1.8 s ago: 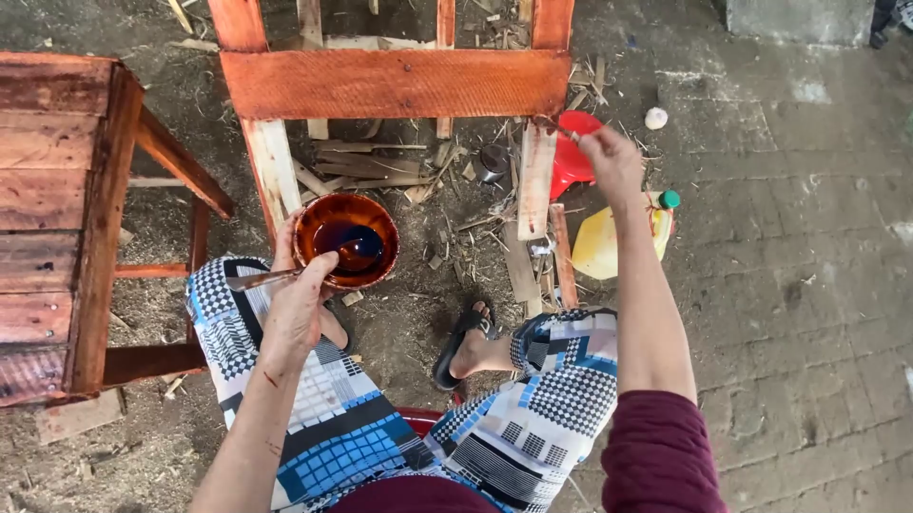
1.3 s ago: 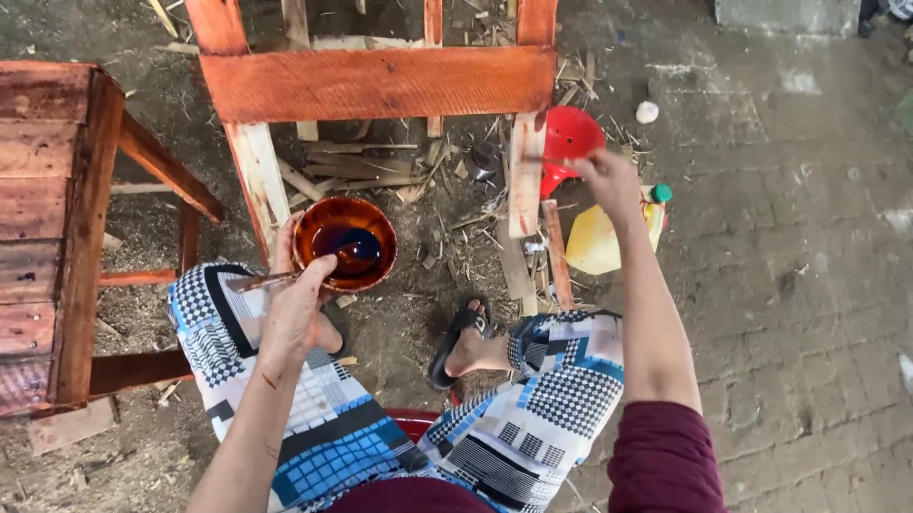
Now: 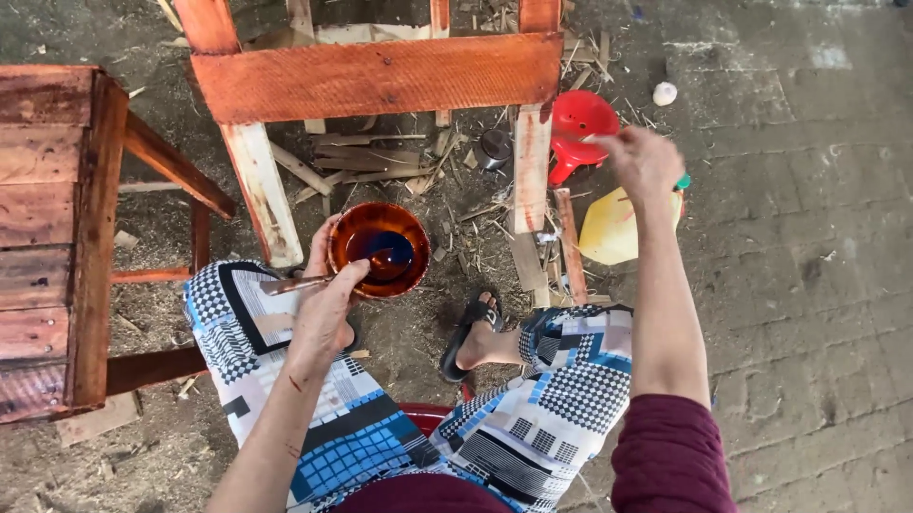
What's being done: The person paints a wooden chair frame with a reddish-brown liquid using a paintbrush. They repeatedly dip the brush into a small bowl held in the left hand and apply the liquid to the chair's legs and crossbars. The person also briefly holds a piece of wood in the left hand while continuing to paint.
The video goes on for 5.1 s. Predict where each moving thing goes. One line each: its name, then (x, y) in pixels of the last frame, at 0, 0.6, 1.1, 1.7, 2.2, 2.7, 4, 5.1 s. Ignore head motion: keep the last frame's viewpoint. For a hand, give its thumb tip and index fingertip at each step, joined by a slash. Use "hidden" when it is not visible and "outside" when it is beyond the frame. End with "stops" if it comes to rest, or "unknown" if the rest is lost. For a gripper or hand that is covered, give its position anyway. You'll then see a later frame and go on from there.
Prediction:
small brown-stained bowl: (378, 249) (420, 235) (449, 236) (466, 235) (450, 236) (426, 238) (408, 238) (406, 244)
thin paintbrush with stained bristles: (579, 138) (564, 216) (518, 231) (532, 229) (572, 149) (568, 180) (565, 137) (591, 119)
spare paintbrush with metal ferrule: (297, 284) (351, 264) (400, 268) (410, 260) (392, 258) (363, 263) (336, 270) (332, 275)
left hand: (368, 258)/(339, 214) (409, 247)/(385, 196) (437, 248)/(421, 192) (462, 244)/(444, 188) (445, 245)/(425, 193) (417, 250)/(397, 200) (396, 250)/(372, 199) (396, 255)/(370, 204)
right hand: (594, 140)/(609, 145) (586, 214)/(591, 219) (539, 230)/(550, 228) (554, 233)/(565, 254) (596, 163)/(598, 181) (584, 183)/(589, 176) (574, 144)/(574, 153) (604, 134)/(603, 144)

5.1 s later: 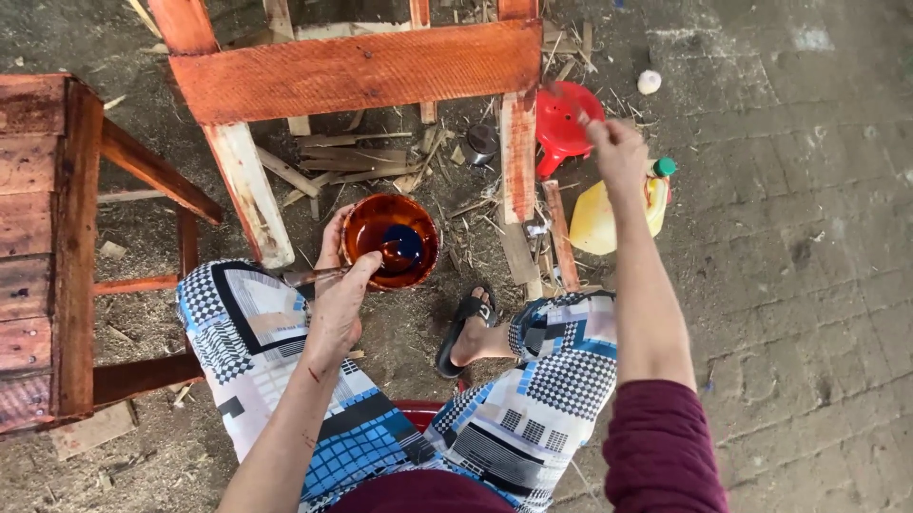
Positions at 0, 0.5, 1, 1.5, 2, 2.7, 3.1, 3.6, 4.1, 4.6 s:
small brown-stained bowl: (389, 241) (414, 226) (430, 224) (429, 218) (410, 226) (400, 226) (405, 228) (406, 229) (392, 226) (400, 225)
thin paintbrush with stained bristles: (573, 108) (496, 206) (480, 210) (498, 211) (562, 164) (546, 134) (536, 174) (533, 187) (556, 178) (556, 179)
spare paintbrush with metal ferrule: (317, 275) (355, 259) (375, 254) (367, 248) (346, 256) (337, 260) (344, 260) (342, 259) (321, 261) (327, 260)
left hand: (380, 252)/(352, 202) (408, 236)/(380, 188) (422, 232)/(399, 184) (420, 230)/(393, 181) (401, 238)/(374, 195) (390, 238)/(362, 195) (397, 237)/(369, 193) (394, 238)/(369, 194) (380, 235)/(353, 193) (389, 236)/(359, 193)
right hand: (586, 123)/(586, 133) (513, 209)/(516, 211) (499, 211)/(528, 207) (520, 224)/(532, 235) (569, 176)/(572, 187) (561, 133)/(589, 149) (563, 165)/(587, 172) (561, 182)/(578, 184) (565, 180)/(570, 187) (560, 186)/(567, 189)

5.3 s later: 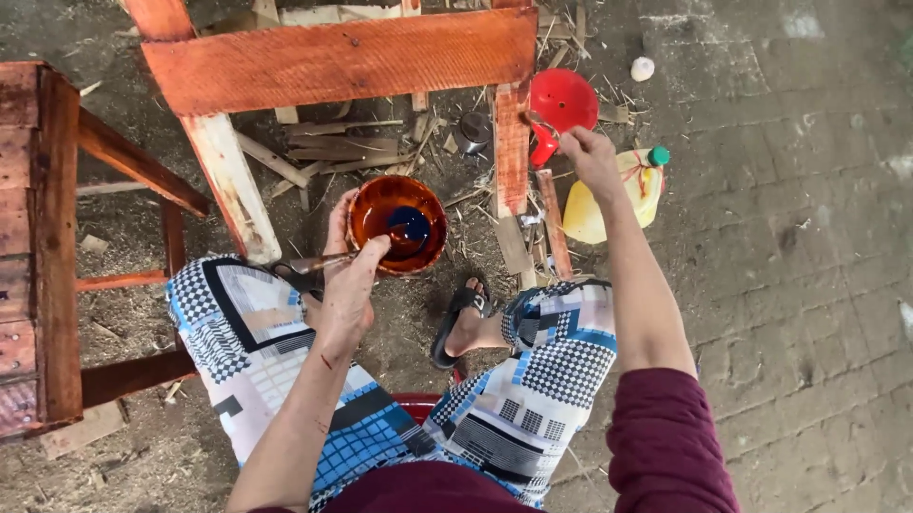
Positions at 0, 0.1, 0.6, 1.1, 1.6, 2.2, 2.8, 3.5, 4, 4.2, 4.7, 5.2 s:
small brown-stained bowl: (397, 224) (396, 224) (388, 221) (382, 222) (365, 189) (349, 167) (350, 167) (360, 178) stops
thin paintbrush with stained bristles: (548, 128) (549, 165) (546, 151) (538, 88) (542, 87) (542, 90) (575, 82) (549, 128) (544, 175) (538, 201) (539, 181) (552, 198)
spare paintbrush with metal ferrule: (322, 261) (323, 261) (313, 260) (309, 261) (284, 219) (268, 184) (268, 186) (285, 194) stops
left hand: (388, 235)/(355, 189) (387, 236)/(354, 188) (375, 232)/(343, 186) (371, 236)/(345, 191) (361, 206)/(324, 156) (336, 178)/(320, 135) (338, 179)/(317, 137) (350, 191)/(329, 142) stops
right hand: (559, 138)/(556, 149) (554, 173)/(559, 182) (553, 153)/(558, 161) (566, 82)/(574, 97) (571, 78)/(583, 94) (572, 80)/(586, 94) (600, 76)/(609, 90) (569, 127)/(588, 136) (566, 174)/(573, 177) (557, 194)/(577, 199) (556, 183)/(571, 189) (570, 188)/(585, 191)

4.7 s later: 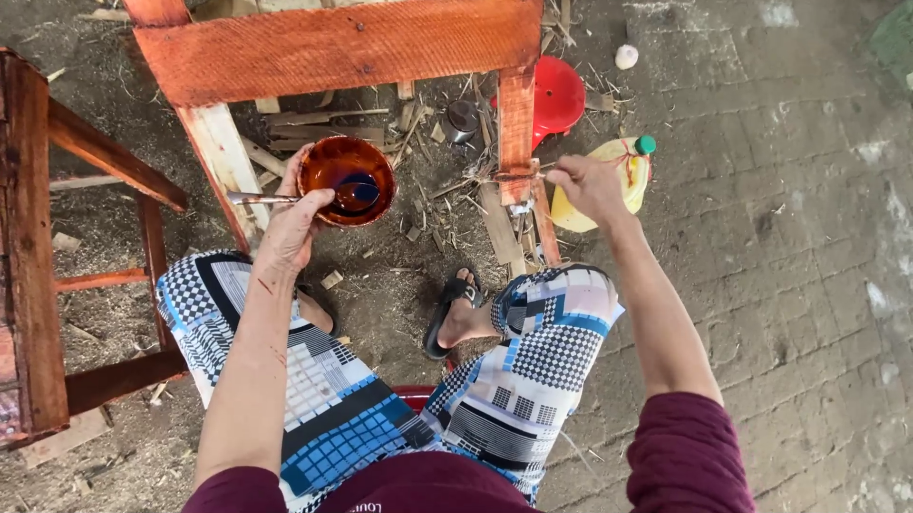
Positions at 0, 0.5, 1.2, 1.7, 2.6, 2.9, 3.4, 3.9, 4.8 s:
small brown-stained bowl: (345, 181) (348, 178) (328, 165) (321, 165) stops
thin paintbrush with stained bristles: (528, 174) (541, 190) (532, 195) (568, 182) (534, 182) (537, 185) (526, 186) (528, 141) (544, 128)
spare paintbrush with metal ferrule: (265, 198) (266, 195) (246, 186) (240, 191) stops
left hand: (336, 195)/(313, 146) (339, 190)/(316, 142) (316, 180)/(292, 140) (309, 180)/(283, 143) (304, 179)/(282, 149) (302, 184)/(282, 152) (300, 183)/(281, 153) (300, 180)/(274, 154) (306, 181)/(283, 147)
right hand: (545, 175)/(560, 182) (559, 180)/(573, 183) (551, 190)/(566, 189) (575, 179)/(587, 176) (544, 180)/(551, 188) (543, 189)/(545, 198) (532, 191)/(531, 199) (529, 146)/(534, 158) (553, 139)/(555, 142)

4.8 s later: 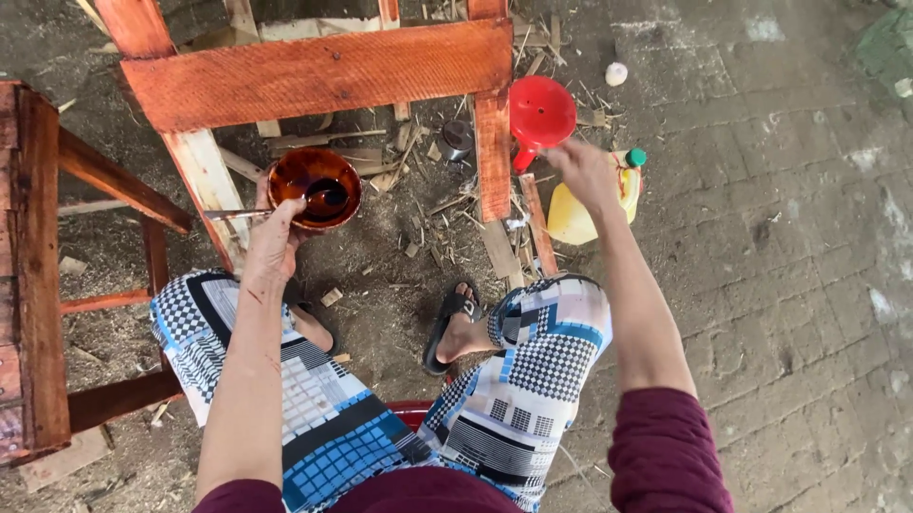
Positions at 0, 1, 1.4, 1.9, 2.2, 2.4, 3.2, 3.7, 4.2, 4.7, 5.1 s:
thin paintbrush with stained bristles: (535, 145) (513, 110) (509, 115) (499, 116) (521, 108) (524, 145) (512, 100) (516, 219) (526, 188) (517, 216) (516, 223)
right hand: (544, 155)/(547, 158) (532, 124)/(536, 133) (535, 108)/(566, 119) (539, 127)/(560, 130) (554, 125)/(582, 135) (537, 147)/(574, 154) (543, 112)/(561, 103) (536, 211)/(559, 211) (537, 185)/(555, 189) (526, 214)/(542, 221) (525, 221)/(534, 224)

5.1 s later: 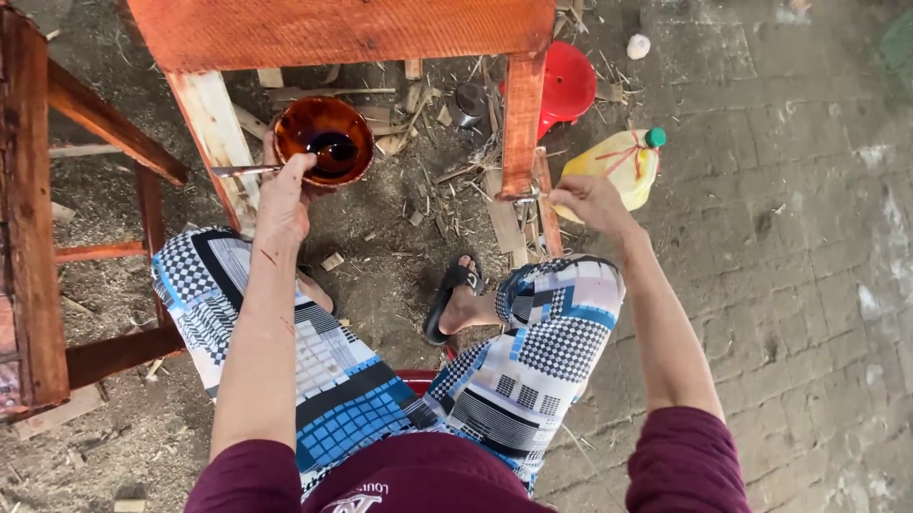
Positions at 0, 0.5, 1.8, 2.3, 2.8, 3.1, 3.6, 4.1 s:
thin paintbrush with stained bristles: (534, 197) (546, 123) (553, 87) (555, 117) (544, 142) (540, 152) (539, 135) (538, 161)
right hand: (543, 195)/(551, 198) (551, 133)/(555, 135) (566, 94)/(568, 106) (572, 123)/(574, 133) (562, 145)/(565, 150) (555, 159)/(553, 156) (545, 141)/(550, 150) (545, 164)/(557, 172)

